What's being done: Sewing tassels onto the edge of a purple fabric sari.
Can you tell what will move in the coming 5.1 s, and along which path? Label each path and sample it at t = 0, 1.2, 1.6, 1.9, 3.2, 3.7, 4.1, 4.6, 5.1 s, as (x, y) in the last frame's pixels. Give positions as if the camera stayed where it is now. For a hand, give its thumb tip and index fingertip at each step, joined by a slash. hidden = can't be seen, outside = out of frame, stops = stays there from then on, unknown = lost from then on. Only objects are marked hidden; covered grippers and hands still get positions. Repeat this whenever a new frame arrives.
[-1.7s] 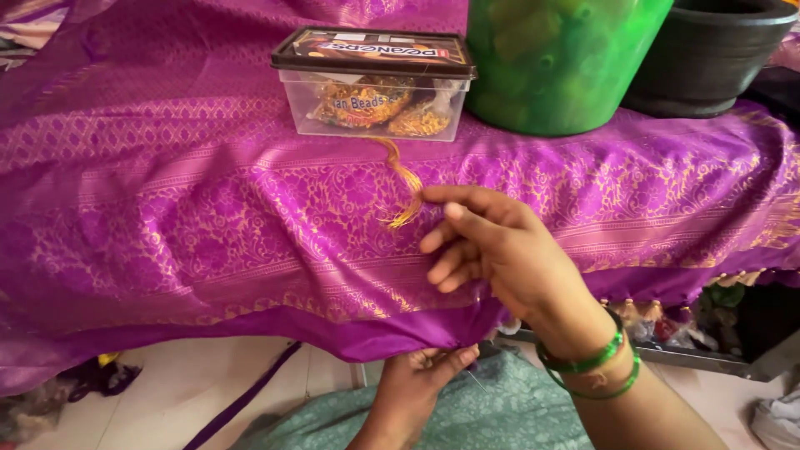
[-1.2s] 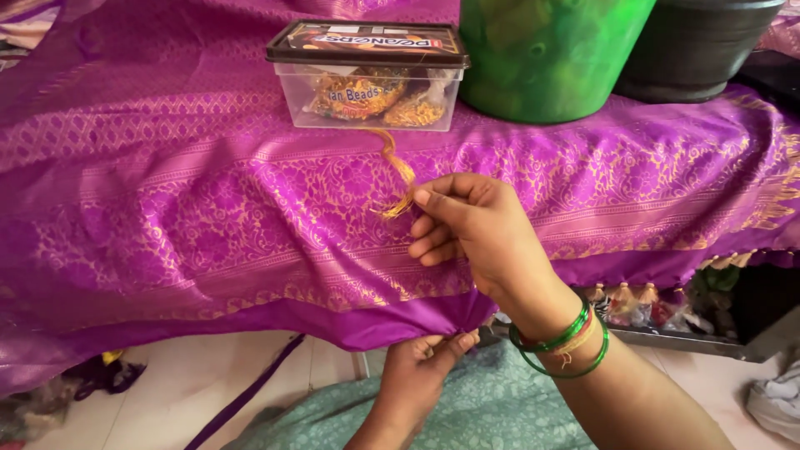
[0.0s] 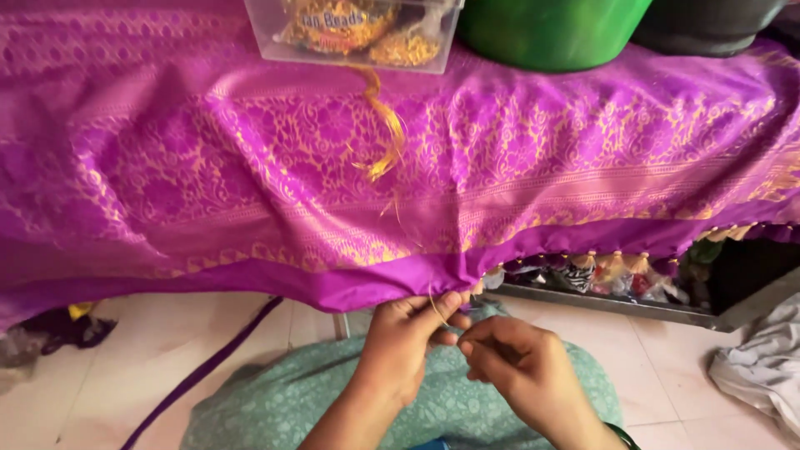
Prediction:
purple sari with gold brocade: (362, 162) (377, 160) (379, 152) (379, 150) (369, 151) (379, 148) stops
strand of gold thread: (431, 294) (466, 293) (459, 295) (467, 309) (455, 273) (468, 302) (459, 308) (455, 305) (449, 309)
purple tassel: (464, 304) (467, 312) (461, 323) (455, 332) hidden hidden hidden hidden hidden
left hand: (454, 296)/(468, 291) (453, 295)/(468, 294) (455, 298)/(460, 303) (461, 319)/(460, 316) (452, 299)/(454, 299) (449, 295)/(451, 295) (445, 302)/(451, 301) (442, 308)/(447, 304) (440, 314)/(441, 311)
right hand: (475, 351)/(469, 345) (503, 383)/(496, 328) (469, 353)/(466, 330) (489, 303)/(480, 291) (448, 239)/(445, 216) (507, 392)/(499, 384) unknown

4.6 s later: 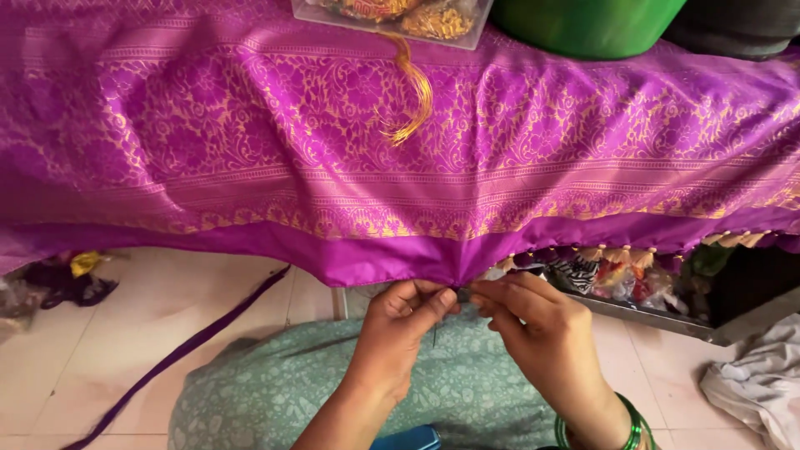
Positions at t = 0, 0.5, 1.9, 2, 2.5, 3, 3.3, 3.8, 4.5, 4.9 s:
strand of gold thread: (460, 292) (456, 295) (447, 291) (445, 291) (442, 285) (463, 291) (462, 296) (440, 282) (451, 290) (456, 292)
left hand: (447, 295)/(451, 291) (445, 300)/(445, 297) (448, 299)/(436, 290) (435, 289)/(432, 289) (427, 283)/(420, 273) (459, 299)/(456, 290) (453, 298)/(454, 289) (438, 291)/(438, 291) (446, 296)/(447, 296) (447, 299)/(450, 299)
right hand: (487, 302)/(479, 285) (493, 329)/(468, 314) (461, 291)/(455, 294) (462, 290)/(456, 292) (457, 292)/(456, 292) (472, 294)/(471, 284) (480, 295)/(470, 275) (458, 301)/(447, 285) (465, 295)/(463, 279) (472, 299)/(472, 283)

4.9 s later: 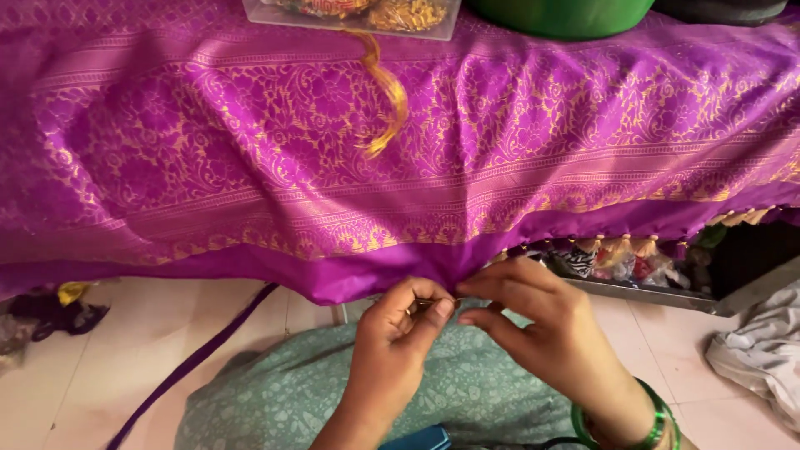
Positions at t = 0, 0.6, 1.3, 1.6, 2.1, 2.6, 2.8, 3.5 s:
strand of gold thread: (455, 299) (461, 303) (452, 294) (454, 294) (461, 281) (457, 286) (446, 289) (455, 290)
left hand: (447, 305)/(449, 305) (461, 322)/(460, 312) (434, 305)/(435, 288) (438, 288)/(430, 286) (454, 281)/(446, 280) (451, 292)/(447, 287) (439, 291)/(439, 289) (454, 303)/(448, 298)
right hand: (472, 306)/(471, 290) (467, 291)/(468, 284) (476, 301)/(475, 290) (492, 301)/(467, 290) (483, 302)/(480, 285) (474, 283)/(476, 260) (462, 292)/(462, 277) (468, 296)/(465, 282)

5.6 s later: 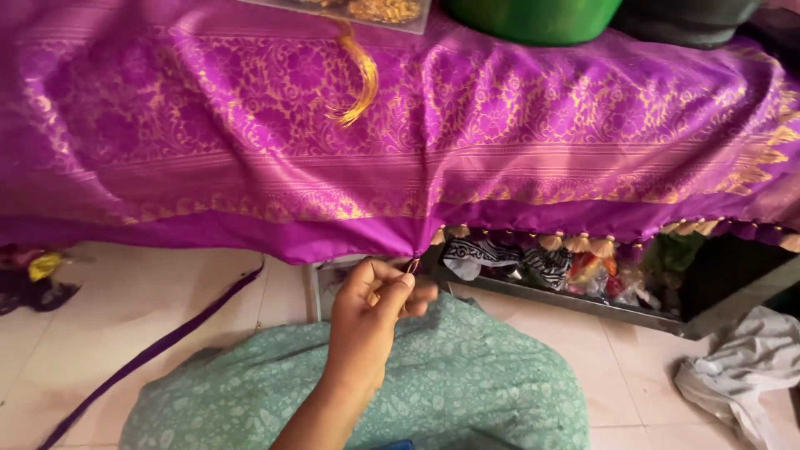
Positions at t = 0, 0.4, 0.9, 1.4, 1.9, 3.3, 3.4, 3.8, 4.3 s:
black-handled scissors: hidden (530, 381) (511, 351) (557, 337) (561, 304) (468, 391) (454, 381) (435, 367) (482, 363)
sewing needle: hidden hidden hidden (404, 317) (404, 293) (376, 306) stops
left hand: (407, 278)/(406, 284) (402, 279)/(400, 284) (400, 284)/(395, 289) (400, 307)/(409, 295) (399, 310)/(401, 311) (374, 320)/(376, 322) (375, 320)/(378, 324) (380, 321)/(390, 325) (378, 324)/(385, 328)

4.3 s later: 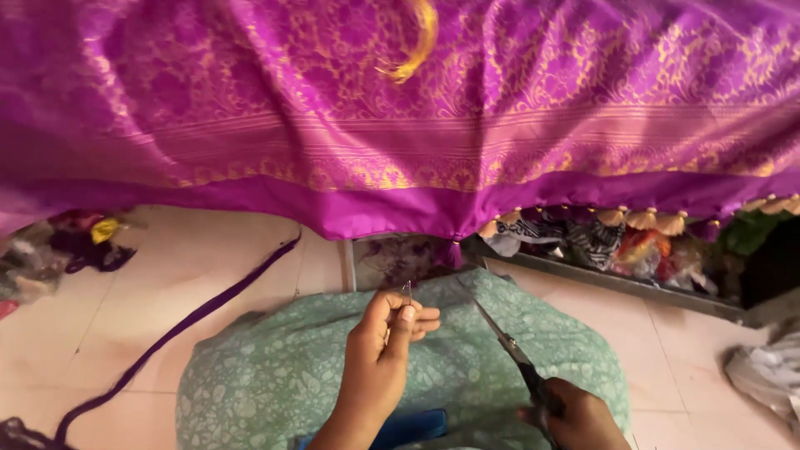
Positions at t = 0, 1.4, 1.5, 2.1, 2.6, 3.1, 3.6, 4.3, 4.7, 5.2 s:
black-handled scissors: (515, 351) (534, 352) (537, 352) (537, 352) (525, 356) (607, 324) (594, 288) (584, 287) (576, 361) (554, 389)
purple tassel: (451, 254) (451, 254) (451, 254) (451, 254) (451, 254) (467, 248) (462, 245) (463, 243) (463, 243) (468, 268)
left hand: (409, 307)/(417, 312) (432, 328)/(431, 324) (422, 322)/(420, 309) (425, 261)/(427, 237) (469, 262)/(471, 269) (469, 234)/(478, 235) (458, 253)/(470, 256) (462, 260)/(469, 264) (446, 245)/(455, 216) (401, 205)/(466, 207)
right hand: (520, 413)/(540, 399) (472, 341)/(468, 332) (548, 336)/(538, 323) (654, 398)/(653, 394) (540, 408)/(551, 386) (649, 407)/(657, 370) (626, 358)/(644, 312) (616, 347)/(628, 314) (615, 414)/(625, 388) (581, 340)/(568, 315)

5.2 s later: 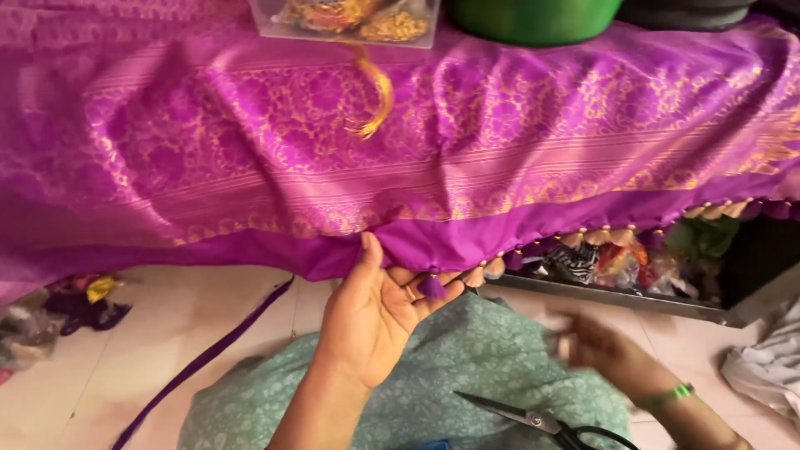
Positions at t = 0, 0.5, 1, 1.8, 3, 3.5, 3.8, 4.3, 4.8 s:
purple sari with gold brocade: (365, 135) (364, 136) (390, 177) (398, 160) stops
purple tassel: (431, 288) (439, 275) (442, 251) (456, 248) stops
purple tassel on a needle: hidden hidden hidden outside (537, 357) (549, 338) (519, 352) (476, 346) (523, 313)
purple tassel on a needle: hidden hidden hidden outside (471, 361) (476, 339) (476, 339) hidden hidden
left hand: (367, 235)/(427, 233) (381, 239)/(416, 233) (484, 241)/(503, 241) (440, 436)/(431, 421) (467, 360)/(458, 357) (437, 339)/(436, 330) (516, 355)/(520, 333) (484, 337)/(490, 341) (502, 359)/(504, 322)
right hand: (567, 355)/(554, 331) (741, 226)/(726, 210) (704, 247)/(694, 257) outside (594, 353)/(586, 341) (611, 343)/(600, 335) (556, 343)/(548, 335) (548, 311)/(536, 299) (560, 287)/(558, 283)

